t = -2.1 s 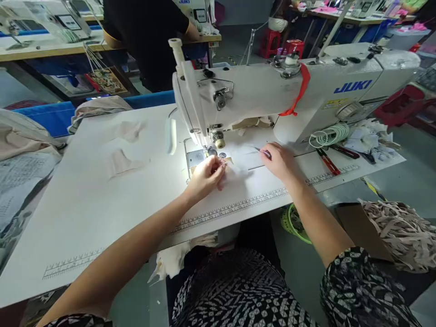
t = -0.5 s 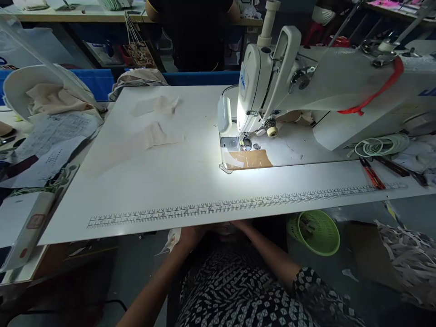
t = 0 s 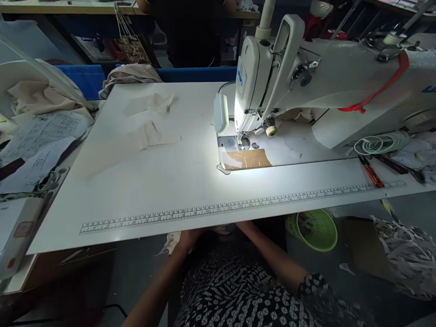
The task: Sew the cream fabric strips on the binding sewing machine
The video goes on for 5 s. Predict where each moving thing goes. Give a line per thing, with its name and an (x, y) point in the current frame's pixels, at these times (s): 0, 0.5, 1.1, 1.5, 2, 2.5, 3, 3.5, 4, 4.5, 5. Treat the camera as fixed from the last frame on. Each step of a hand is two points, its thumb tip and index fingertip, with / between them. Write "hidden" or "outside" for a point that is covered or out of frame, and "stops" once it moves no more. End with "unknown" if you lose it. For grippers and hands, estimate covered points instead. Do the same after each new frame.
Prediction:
cream fabric strip: (144, 138) (144, 138) (158, 149) (159, 149) (174, 167) (188, 183) (190, 181) (196, 182) (203, 168) (206, 166) hidden

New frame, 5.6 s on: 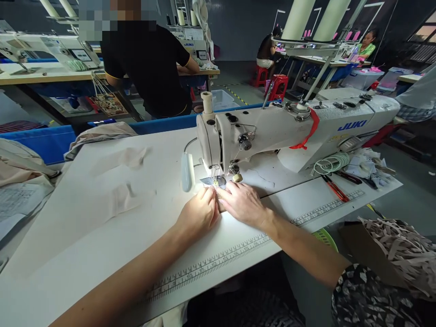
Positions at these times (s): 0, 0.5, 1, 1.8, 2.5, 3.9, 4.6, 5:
cream fabric strip: hidden hidden hidden hidden (202, 204) (130, 228) stops
cream fabric strip: (126, 159) (126, 159) (126, 159) (126, 159) (126, 159) (100, 237) (156, 232) (182, 229)
left hand: (216, 204)/(218, 195) (216, 204)/(216, 194) (214, 201)/(216, 194) (213, 197)/(217, 191) (194, 211)/(193, 220) (102, 204)/(102, 206) unknown
right hand: (220, 197)/(216, 190) (220, 198)/(216, 189) (231, 173)/(233, 179) (233, 177)/(238, 186) (200, 210)/(210, 204) (237, 202)/(223, 205) (225, 209)/(217, 210) (231, 208)/(218, 208)

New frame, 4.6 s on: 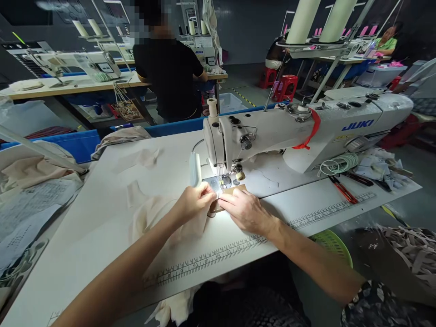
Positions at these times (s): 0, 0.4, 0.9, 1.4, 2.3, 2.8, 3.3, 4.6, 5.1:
cream fabric strip: (167, 225) (190, 224) (190, 224) (177, 215) (179, 210) (179, 209) (176, 206) hidden hidden
right hand: (230, 207)/(222, 208) (235, 206)/(223, 206) (234, 200)/(222, 197) (232, 200)/(222, 197) (238, 187)/(231, 187) (235, 177)/(236, 183) (237, 177)/(240, 184) unknown

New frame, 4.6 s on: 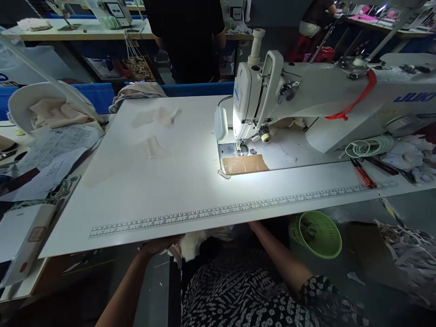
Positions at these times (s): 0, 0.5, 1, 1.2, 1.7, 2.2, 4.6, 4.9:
cream fabric strip: (150, 148) (150, 148) (150, 148) (150, 148) (150, 148) (157, 156) (215, 173) (199, 170)
small sheer fabric piece: hidden hidden (268, 157) (253, 171) (233, 164) (230, 164) (234, 166) (237, 165)

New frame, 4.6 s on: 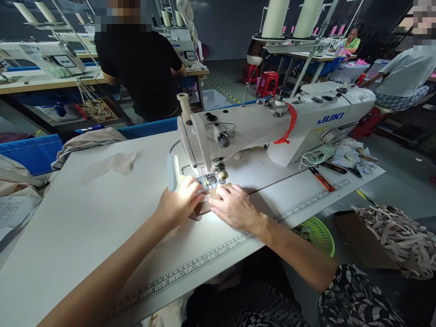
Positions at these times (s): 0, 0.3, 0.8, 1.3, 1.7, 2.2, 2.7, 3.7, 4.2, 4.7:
cream fabric strip: (187, 213) (166, 217) (171, 207) (171, 206) (171, 205) (168, 206) (171, 217) (118, 245) stops
cream fabric strip: (116, 164) (116, 164) (116, 164) (116, 164) (116, 164) (116, 164) (116, 164) (116, 164) (112, 172) (73, 287)
small sheer fabric piece: (205, 202) (208, 201) hidden hidden hidden hidden (202, 201) (200, 209) stops
left hand: (201, 193)/(204, 195) (203, 210)/(212, 201) (207, 200)/(209, 193) unknown
right hand: (211, 206)/(212, 202) (211, 206)/(213, 202) (224, 189)/(219, 189) (225, 191)/(221, 191) (219, 173)/(223, 181) (220, 172)/(226, 181) (212, 194)/(214, 200) (212, 197)/(208, 201) (216, 194)/(208, 197) (221, 203)/(216, 205)

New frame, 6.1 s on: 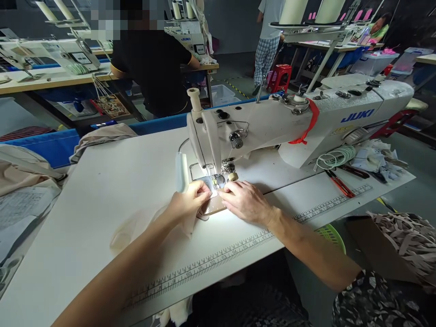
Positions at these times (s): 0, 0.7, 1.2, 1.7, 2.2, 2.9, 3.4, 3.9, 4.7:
cream fabric strip: (128, 234) (128, 234) (128, 234) (128, 234) (128, 234) (128, 234) (135, 253) outside (183, 299)
cream fabric strip: hidden (176, 223) (162, 223) (164, 216) (165, 218) (163, 214) (185, 202) outside (210, 276)
right hand: (224, 199)/(221, 197) (220, 202)/(219, 199) (221, 199)/(217, 196) (229, 189)/(225, 188) (229, 176)/(230, 182) (228, 174)/(232, 181) (200, 224)/(194, 211) (226, 319)/outside (222, 256)/(222, 249)

